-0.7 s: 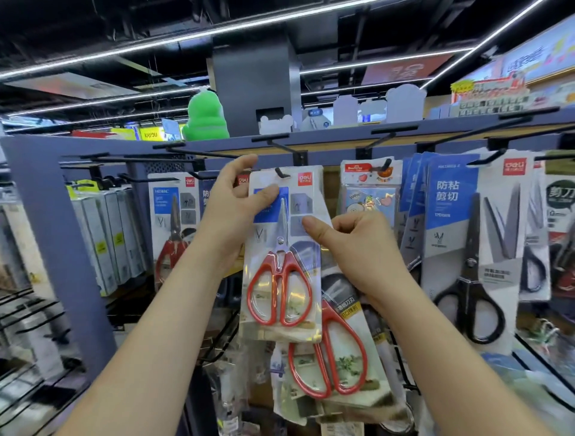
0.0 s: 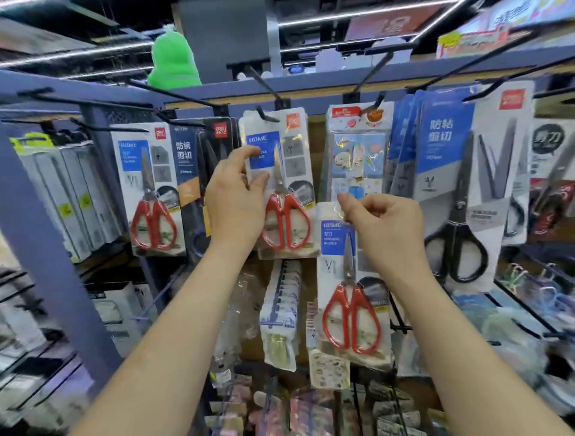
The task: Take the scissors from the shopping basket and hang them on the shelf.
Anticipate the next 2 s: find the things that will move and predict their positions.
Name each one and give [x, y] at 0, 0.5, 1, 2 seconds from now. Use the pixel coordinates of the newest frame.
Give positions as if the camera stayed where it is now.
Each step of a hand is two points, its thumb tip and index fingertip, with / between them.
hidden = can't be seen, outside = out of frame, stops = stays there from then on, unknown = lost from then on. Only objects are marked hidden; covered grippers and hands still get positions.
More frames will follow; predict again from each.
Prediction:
red-handled scissors pack: [280, 184] [271, 166] hidden hidden
red-handled scissors pack: [352, 283] [334, 287] [264, 188] [276, 187]
left hand: [263, 168]/[260, 147] [289, 184]/[290, 173] [242, 92]/[249, 101] [264, 219]/[243, 182]
right hand: [341, 189]/[347, 224] [346, 153]/[342, 210] [277, 213]/[299, 153] [282, 236]/[308, 199]

